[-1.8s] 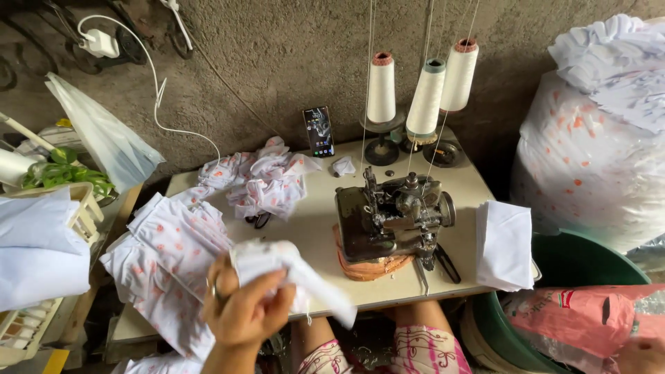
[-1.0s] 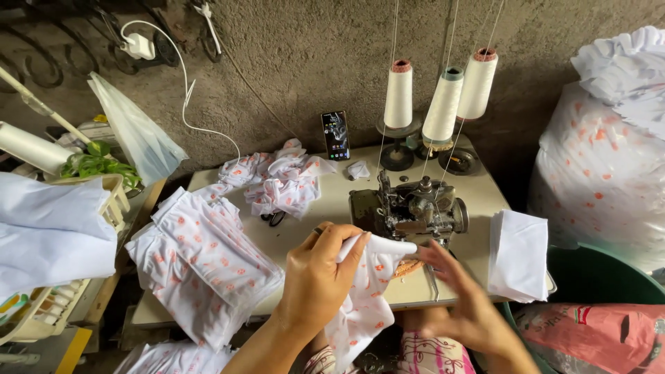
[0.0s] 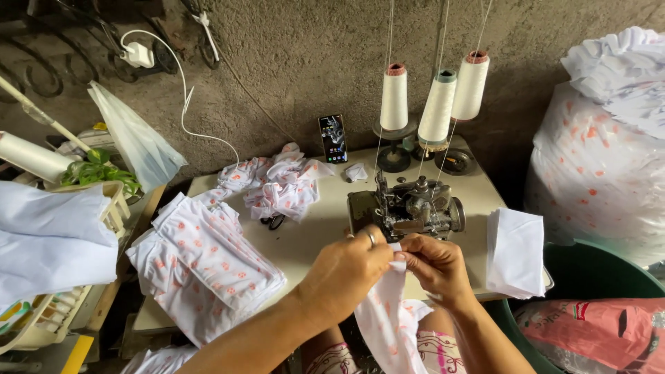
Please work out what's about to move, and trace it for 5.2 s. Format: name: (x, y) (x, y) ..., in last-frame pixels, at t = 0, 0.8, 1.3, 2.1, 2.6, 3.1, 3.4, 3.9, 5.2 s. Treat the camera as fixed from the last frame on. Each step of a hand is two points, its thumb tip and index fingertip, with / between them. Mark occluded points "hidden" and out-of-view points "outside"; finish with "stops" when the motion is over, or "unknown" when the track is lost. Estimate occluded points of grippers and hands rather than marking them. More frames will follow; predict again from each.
white baby pants with orange print: (389, 317) (341, 286) (325, 289) (369, 307) (385, 309) (390, 304) (387, 306) (386, 300) (380, 266)
left hand: (388, 268)/(392, 256) (348, 227)/(345, 223) (298, 235)/(297, 229) (378, 238)/(375, 236) (381, 261)/(386, 238) (383, 256)/(389, 237) (387, 251)/(392, 235) (388, 249)/(391, 239) (394, 252)/(385, 237)
right hand: (399, 257)/(393, 257) (357, 299)/(359, 291) (367, 289)/(365, 290) (387, 347)/(388, 345) (400, 354)/(399, 351) (411, 344)/(406, 342) (404, 343)/(396, 335) (401, 334)/(399, 334) (397, 266)/(389, 265)

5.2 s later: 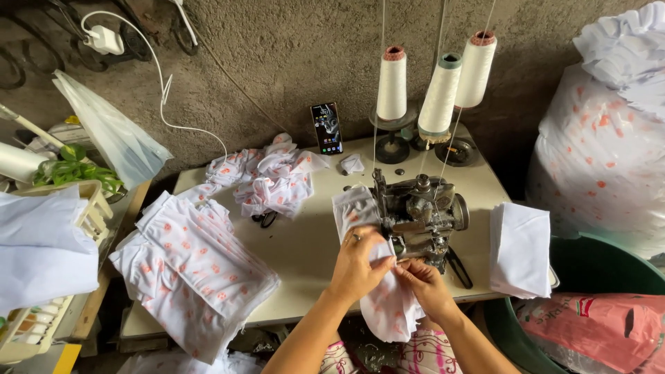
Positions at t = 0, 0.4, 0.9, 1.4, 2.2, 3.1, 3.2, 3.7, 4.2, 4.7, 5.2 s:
left hand: (394, 257)/(384, 241) (391, 244)/(361, 205) (391, 296)/(370, 288) (420, 342)/(392, 309) (392, 334)/(388, 331) (426, 328)/(430, 338) (388, 290)/(396, 305) (364, 261)/(351, 248) (319, 220)/(324, 229) (355, 256)/(350, 258) (344, 260)/(340, 275)
right hand: (397, 270)/(388, 269) (402, 282)/(399, 288) (406, 306)/(407, 310) (411, 314)/(412, 317) (437, 334)/(439, 322) (446, 334)/(451, 331) (455, 328)/(459, 317) (452, 338)/(460, 318) (468, 328)/(473, 309) (425, 339)/(424, 338) (441, 341)/(444, 336)

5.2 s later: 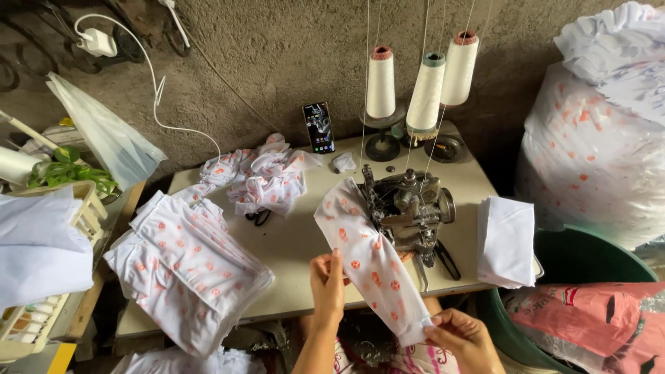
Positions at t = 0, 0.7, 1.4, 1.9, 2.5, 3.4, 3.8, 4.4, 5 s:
white baby pants with orange print: (370, 260) (369, 259) (364, 257) (370, 263) (376, 266) (364, 263) (357, 256) (350, 232) (352, 234)
left hand: (333, 254)/(330, 269) (346, 266)/(368, 252) (345, 249)/(340, 239) (375, 252)/(375, 237) (384, 252)/(379, 236) (380, 254)/(381, 239) (382, 257)/(379, 242) (382, 256)/(379, 242) (342, 209)/(353, 190)
right hand: (429, 332)/(432, 327) (429, 335)/(428, 330) (399, 333)/(396, 332) (427, 339)/(426, 334) (447, 329)/(453, 324) (404, 340)/(402, 339) (388, 326)/(388, 329) (388, 296)/(386, 293) (378, 266)/(375, 254)

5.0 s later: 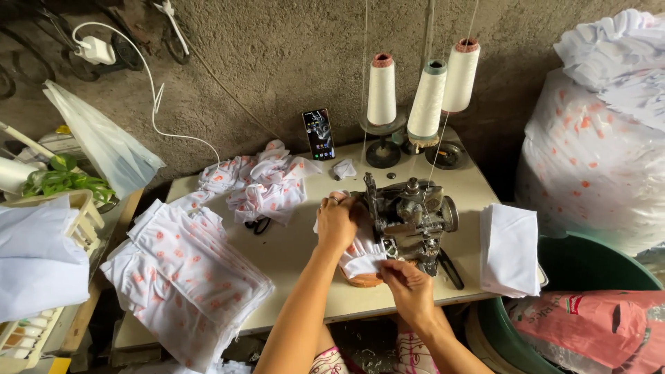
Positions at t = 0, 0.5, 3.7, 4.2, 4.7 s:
white baby pants with orange print: (355, 241) (352, 226) outside (168, 270) (183, 283)
left hand: (346, 215)/(356, 197) (335, 191)/(338, 198) unknown
right hand: (383, 274)/(379, 262) (382, 260)/(380, 246) (367, 342)/(345, 290) (178, 194)/(167, 193) (247, 279)/(230, 279)

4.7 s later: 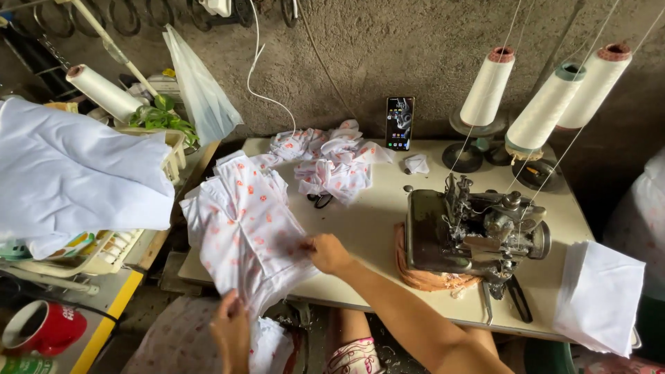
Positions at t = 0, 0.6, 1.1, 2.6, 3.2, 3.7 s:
white baby pants with orange print: (332, 175) (332, 175) (319, 147) (470, 368) (465, 354) (457, 341)
left hand: (239, 300)/(234, 288) (310, 188)/(312, 171) (292, 102)/(285, 97) (469, 355)/(502, 344) (467, 334)/(485, 307) (493, 289)/(464, 274)

